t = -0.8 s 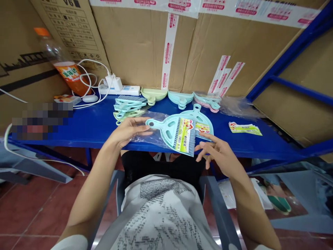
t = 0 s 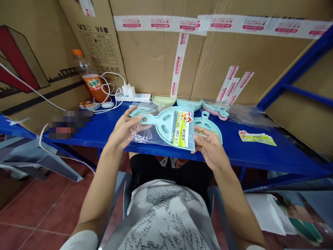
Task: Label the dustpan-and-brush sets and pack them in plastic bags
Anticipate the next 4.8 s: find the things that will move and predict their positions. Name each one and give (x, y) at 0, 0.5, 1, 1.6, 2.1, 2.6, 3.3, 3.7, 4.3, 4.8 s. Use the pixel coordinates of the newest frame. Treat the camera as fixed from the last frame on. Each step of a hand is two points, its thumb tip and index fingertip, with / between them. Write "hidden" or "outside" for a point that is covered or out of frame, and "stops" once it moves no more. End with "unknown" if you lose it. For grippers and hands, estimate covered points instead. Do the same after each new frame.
light blue dustpan-and-brush set: (173, 128) (169, 132) (172, 130) (175, 128) (179, 132) (179, 137) (185, 148) (184, 147) (173, 137) (172, 135)
clear plastic bag: (151, 132) (149, 135) (152, 134) (156, 135) (156, 138) (154, 141) (158, 145) (161, 140) (162, 142) (167, 140)
left hand: (145, 116)/(139, 104) (151, 123)/(152, 116) (154, 124)/(154, 119) (146, 120)/(144, 122) (149, 122)/(149, 125) (149, 122)/(148, 125) (157, 127)/(155, 129) (156, 127)/(155, 130) (144, 121)/(144, 124) (143, 120)/(143, 123)
right hand: (191, 135)/(191, 127) (189, 139)/(188, 131) (193, 133)/(185, 135) (194, 133)/(189, 132) (199, 129)/(192, 122) (190, 137)/(190, 127) (200, 130)/(206, 130) (204, 127)/(202, 131) (197, 138)/(193, 150) (190, 150)/(182, 133)

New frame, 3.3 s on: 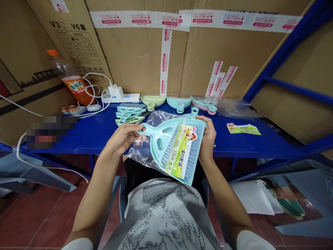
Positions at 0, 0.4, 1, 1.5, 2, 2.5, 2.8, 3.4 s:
light blue dustpan-and-brush set: (175, 145) (174, 144) (163, 135) (161, 133) (162, 131) (168, 137) (170, 142) (165, 137)
clear plastic bag: (148, 144) (151, 139) (150, 141) (156, 138) (173, 140) (181, 145) (181, 153) (178, 141)
left hand: (145, 126)/(144, 129) (145, 126)/(144, 130) (132, 121)/(132, 124) (130, 120)/(131, 123) (133, 121)/(134, 124) (139, 124)/(140, 127) (142, 126)/(143, 130) (136, 122)/(138, 125)
right hand: (189, 126)/(194, 125) (192, 123)/(191, 127) (185, 133)/(183, 146) (179, 146)/(172, 130) (189, 128)/(182, 124) (193, 120)/(192, 127) (193, 121)/(195, 128) (186, 148)/(181, 144)

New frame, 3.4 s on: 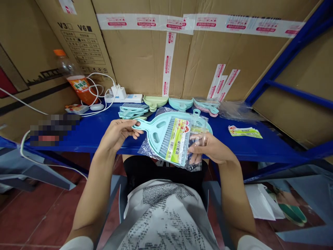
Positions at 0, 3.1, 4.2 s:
light blue dustpan-and-brush set: (166, 138) (204, 103) (208, 103)
clear plastic bag: (180, 142) (206, 104) (210, 103)
left hand: (139, 122)/(140, 125) (154, 128)/(155, 128) (157, 131)/(158, 129)
right hand: (188, 149)/(183, 146) (209, 95)/(209, 100) (204, 130)/(195, 124)

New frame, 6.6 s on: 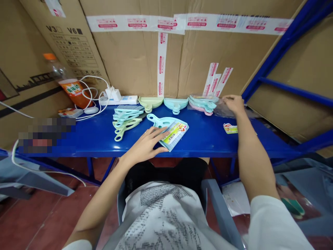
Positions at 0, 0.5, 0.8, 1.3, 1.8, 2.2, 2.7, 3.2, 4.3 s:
light blue dustpan-and-brush set: (172, 131) (172, 130) (171, 131) (162, 131) (162, 131) (168, 130) (173, 132) (192, 133) (190, 131)
clear plastic bag: (229, 109) (230, 107) (246, 95) (155, 144) (146, 136) (122, 108) (124, 124) (146, 130) (156, 130)
yellow-green label card: (175, 133) (175, 133) (173, 133) (164, 137) (164, 137) (172, 131) (171, 138) (198, 138) (200, 135)
left hand: (168, 150)/(171, 133) (168, 149)/(171, 135) (163, 140)/(167, 130) (134, 124)/(138, 116) (134, 124)/(132, 127) (93, 107)/(101, 120) (103, 110)/(107, 118) (132, 117)/(133, 122) (150, 123)/(148, 127)
right hand: (224, 100)/(222, 99) (232, 104)/(230, 104) (266, 90)/(265, 81) (167, 129)/(161, 137) (167, 128)/(163, 133) (174, 132)/(175, 117) (155, 127)/(159, 121) (177, 126)/(174, 121) (176, 126)/(171, 122)

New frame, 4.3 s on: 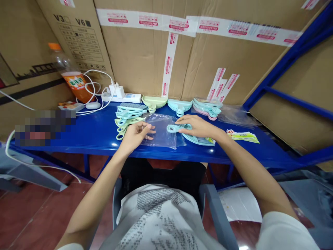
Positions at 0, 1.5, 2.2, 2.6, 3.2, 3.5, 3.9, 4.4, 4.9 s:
light blue dustpan-and-brush set: (195, 135) (193, 131) (192, 131) (193, 131) (193, 131) (185, 131) (180, 131) (177, 131) (182, 127)
yellow-green label card: (206, 140) (235, 132) (198, 130) (199, 132) (200, 131) (193, 131) (187, 131) (184, 131) (191, 126)
left hand: (155, 124)/(152, 128) (157, 128)/(155, 127) (157, 128)/(156, 127) (157, 129)/(156, 127) (157, 130)/(156, 127) (157, 131)/(154, 126) (157, 132)/(156, 126) (154, 130)/(153, 127) (154, 130)/(154, 123)
right hand: (180, 129)/(175, 124) (246, 133)/(244, 129) (205, 140)/(197, 139) (208, 137)/(202, 136) (205, 125)/(204, 123) (202, 122)/(200, 121) (196, 121)/(195, 121) (186, 126)/(190, 126) (191, 121)/(193, 120)

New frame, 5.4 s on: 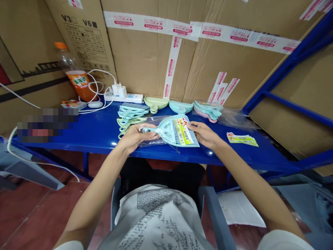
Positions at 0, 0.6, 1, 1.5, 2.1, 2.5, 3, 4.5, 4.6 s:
light blue dustpan-and-brush set: (176, 131) (177, 130) (174, 133) (174, 135) (174, 134) (176, 134) (170, 135) (166, 137) (166, 137)
clear plastic bag: (158, 132) (155, 132) (158, 134) (155, 138) (159, 136) (163, 134) (167, 138) (175, 138) (171, 139)
yellow-green label card: (184, 131) (183, 128) (181, 131) (180, 132) (181, 131) (183, 133) (178, 135) (174, 136) (172, 136)
left hand: (158, 134)/(156, 127) (156, 134)/(156, 123) (160, 140)/(158, 129) (146, 131)/(140, 140) (148, 139)/(148, 131) (153, 140)/(150, 131) (153, 137)/(148, 126) (145, 141)/(143, 131) (145, 141)/(143, 132)
right hand: (184, 125)/(185, 125) (184, 128)/(182, 126) (183, 132)/(180, 130) (180, 132)/(180, 131) (181, 132)/(179, 130) (183, 133)/(185, 122) (188, 130)/(187, 124) (188, 124)/(188, 125) (176, 140)/(177, 132)

